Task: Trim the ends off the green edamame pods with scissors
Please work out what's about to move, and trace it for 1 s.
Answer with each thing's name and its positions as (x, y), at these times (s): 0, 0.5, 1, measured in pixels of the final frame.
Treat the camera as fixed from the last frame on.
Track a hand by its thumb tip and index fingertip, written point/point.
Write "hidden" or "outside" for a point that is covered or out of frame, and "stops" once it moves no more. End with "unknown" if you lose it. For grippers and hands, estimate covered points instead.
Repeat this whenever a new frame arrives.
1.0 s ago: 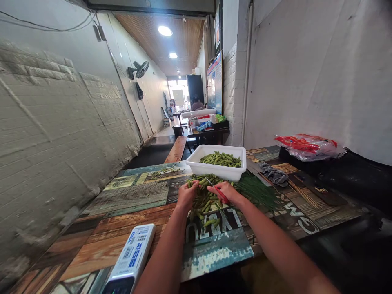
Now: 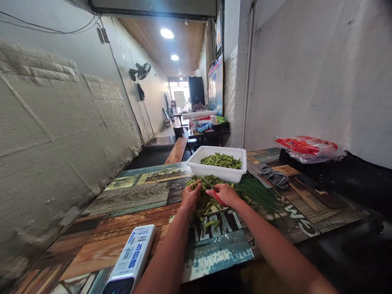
right hand: (206, 191)/(216, 197) (206, 193)/(216, 198) (216, 198)/(219, 191)

